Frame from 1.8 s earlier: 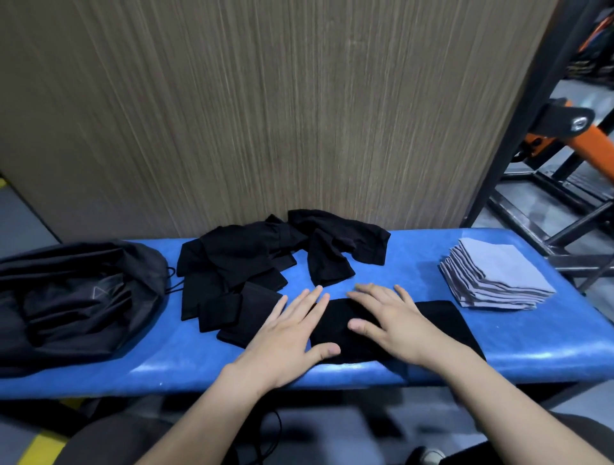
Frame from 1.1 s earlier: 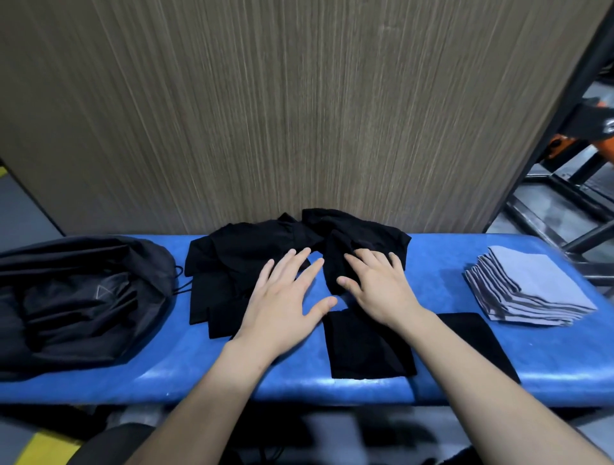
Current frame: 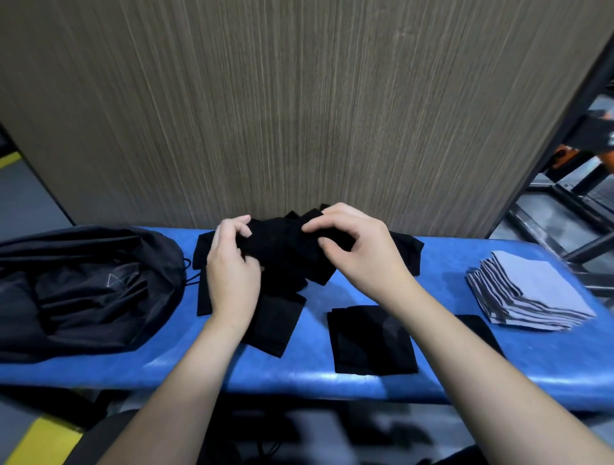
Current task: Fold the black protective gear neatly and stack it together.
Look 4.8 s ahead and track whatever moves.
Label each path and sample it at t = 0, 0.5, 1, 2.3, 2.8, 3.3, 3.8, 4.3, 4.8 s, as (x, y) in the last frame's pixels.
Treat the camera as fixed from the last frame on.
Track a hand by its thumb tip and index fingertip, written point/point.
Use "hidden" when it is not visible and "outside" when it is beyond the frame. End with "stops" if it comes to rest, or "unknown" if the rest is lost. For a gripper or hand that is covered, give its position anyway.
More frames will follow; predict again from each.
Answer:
black knee sleeve with grey patch: (286, 244) (318, 257) (325, 278) (349, 309) (317, 316) (319, 308) (324, 301) (336, 311) (346, 317)
left hand: (237, 260)/(247, 239) (272, 259)/(284, 236) (282, 260)/(288, 251) (322, 298)/(324, 279) (296, 288)/(302, 277) (306, 303)/(298, 271) (302, 296)/(304, 265) (314, 300)/(327, 277) (334, 299)/(338, 275)
right hand: (324, 241)/(307, 230) (359, 271)/(351, 262) (369, 299)/(358, 278) (374, 287)/(374, 263) (313, 290)/(312, 270) (342, 280)/(334, 263) (346, 274)/(350, 280) (354, 274)/(366, 292) (347, 274)/(362, 292)

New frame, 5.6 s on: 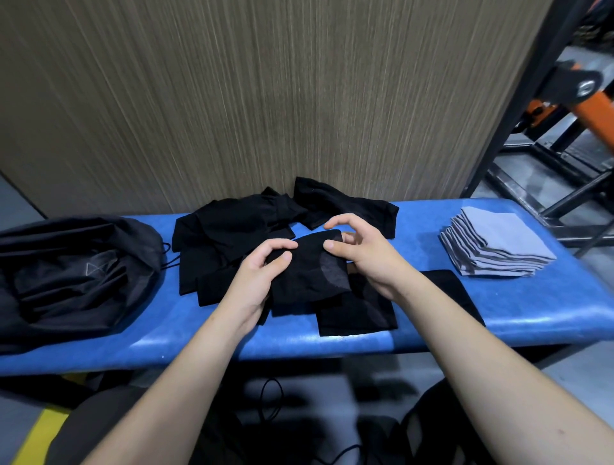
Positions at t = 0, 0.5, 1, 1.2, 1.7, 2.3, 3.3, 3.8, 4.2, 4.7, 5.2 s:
black knee sleeve with grey patch: (310, 269) (323, 273) (358, 285) (358, 291) (352, 299) (338, 293) stops
black knee sleeve with grey patch: (346, 206) (346, 206) (346, 206) (346, 206) (346, 206) (346, 206) (347, 211) (358, 199) (387, 209) (389, 207) (373, 208)
left hand: (292, 255)/(298, 247) (310, 264)/(313, 247) (332, 285)/(333, 261) (328, 289)/(333, 268) (356, 298)/(346, 261) (339, 292)/(335, 256) (322, 248)/(315, 214) (344, 213)/(335, 190) (397, 206)/(403, 184) (369, 208)/(365, 202) (323, 200)/(332, 191)
right hand: (324, 246)/(325, 231) (345, 269)/(341, 227) (378, 277)/(374, 248) (376, 284)/(375, 255) (354, 284)/(354, 257) (342, 288)/(342, 257) (379, 216)/(376, 208) (390, 194)/(391, 170) (420, 191)/(420, 164) (445, 183)/(451, 158) (437, 198)/(443, 176)

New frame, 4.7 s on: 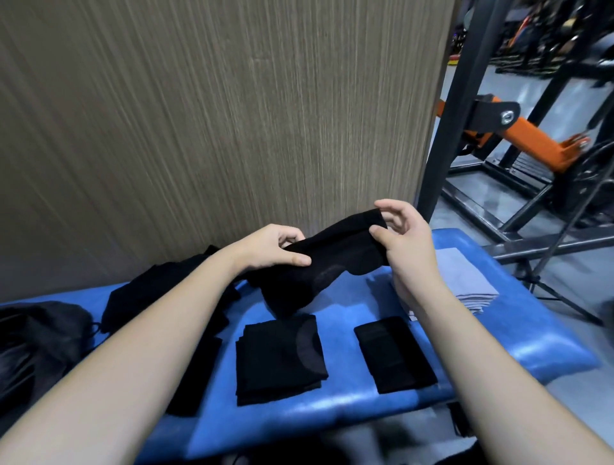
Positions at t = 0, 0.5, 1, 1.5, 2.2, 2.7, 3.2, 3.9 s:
black knee sleeve with grey patch: (324, 261) (301, 268) (285, 317) (304, 353) (243, 360) (239, 362) (259, 355) (246, 374)
left hand: (306, 263)/(303, 255) (249, 265)/(258, 254) (224, 318)/(226, 315) (256, 349)/(257, 308) (217, 309)/(246, 305) (250, 346)/(244, 303) (259, 340)/(255, 301) (272, 369)/(255, 311)
right hand: (375, 232)/(375, 207) (371, 246)/(373, 223) (363, 290)/(367, 266) (373, 295)/(379, 279) (265, 323)/(262, 303) (280, 316)/(265, 303) (292, 328)/(289, 302) (274, 352)/(281, 309)

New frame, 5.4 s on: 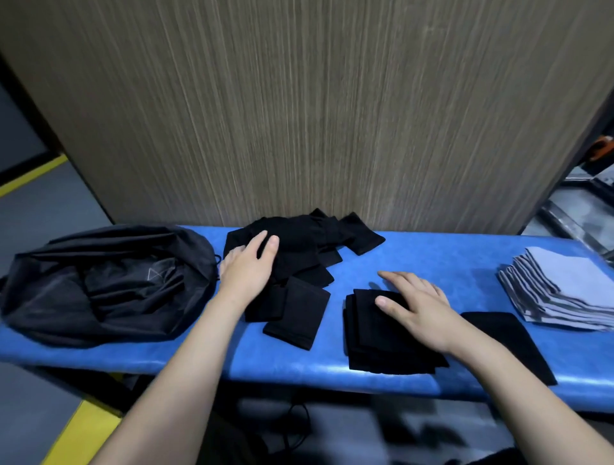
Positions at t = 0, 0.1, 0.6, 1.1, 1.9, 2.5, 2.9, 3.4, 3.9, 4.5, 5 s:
black knee sleeve: (286, 238) (287, 237) (307, 231) (349, 210) (345, 223) (383, 300) (405, 317) (409, 313) (391, 311) (376, 313) (381, 312)
left hand: (275, 236)/(268, 230) (268, 228)/(271, 229) (276, 205)/(299, 206) (287, 200)/(326, 196) (300, 216)/(309, 205) (358, 330)/(336, 288) (351, 336)/(343, 302) (339, 311)/(349, 299) (363, 319)/(359, 293) (356, 322)/(354, 298) (352, 312)/(355, 297)
right hand: (379, 298)/(378, 272) (377, 294)/(377, 270) (359, 282)/(355, 260) (379, 238)/(360, 217) (381, 278)/(369, 239) (460, 300)/(449, 297) (476, 341)/(469, 325) (493, 333)/(471, 299) (429, 304)/(419, 275) (380, 316)/(391, 284) (377, 323)/(387, 291)

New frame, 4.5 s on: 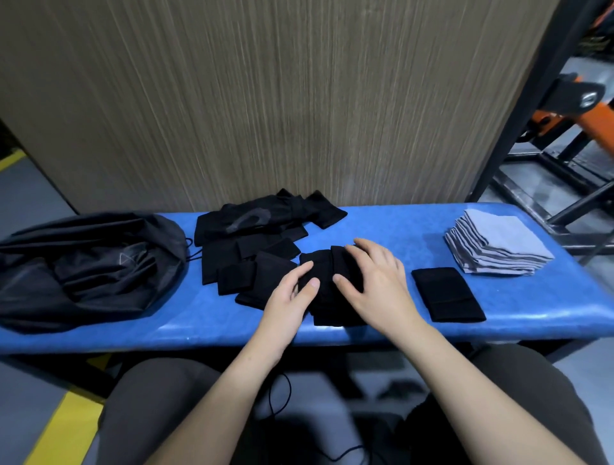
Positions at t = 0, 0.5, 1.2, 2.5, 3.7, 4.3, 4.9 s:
black knee sleeve: (334, 273) (338, 273) (328, 271) (338, 274) (352, 286) stops
left hand: (317, 282)/(315, 262) (313, 274)/(316, 261) (300, 267)/(302, 249) (332, 276)/(328, 252) (353, 275)/(338, 245) (257, 216)/(236, 197) (248, 227)/(221, 206)
right hand: (337, 275)/(347, 248) (336, 282)/(346, 255) (309, 280)/(309, 258) (348, 278)/(349, 254) (353, 280)/(354, 251) (302, 209)/(314, 199) (266, 208)/(293, 197)

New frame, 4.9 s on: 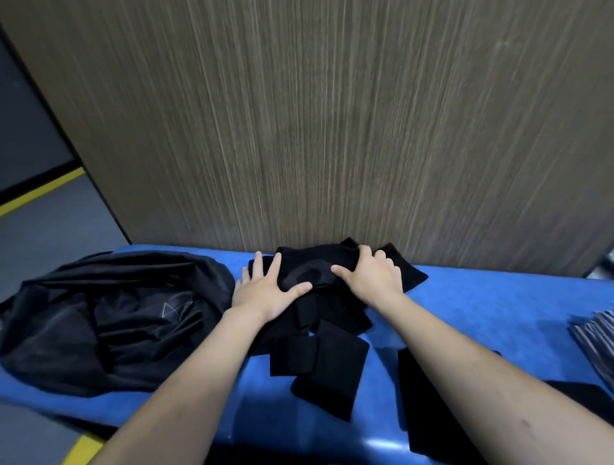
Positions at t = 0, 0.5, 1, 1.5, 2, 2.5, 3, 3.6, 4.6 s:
black knee sleeve with grey ring: (313, 268) (313, 270) (341, 267) (499, 390) (526, 421) (505, 424) (477, 404) (439, 391) (500, 386)
left hand: (310, 284)/(278, 253) (304, 292)/(288, 261) (275, 279)/(301, 246) (395, 377)/(431, 344) (460, 426)/(441, 381) (439, 382)/(432, 345) (412, 360)/(406, 322) (397, 373)/(390, 320) (455, 365)/(452, 341)
right hand: (333, 263)/(363, 250) (352, 263)/(351, 230) (383, 250)/(388, 212) (560, 376)/(546, 346) (596, 412)/(586, 393) (544, 405)/(513, 375) (393, 410)/(385, 365) (473, 362)/(471, 340) (505, 383)/(513, 352)

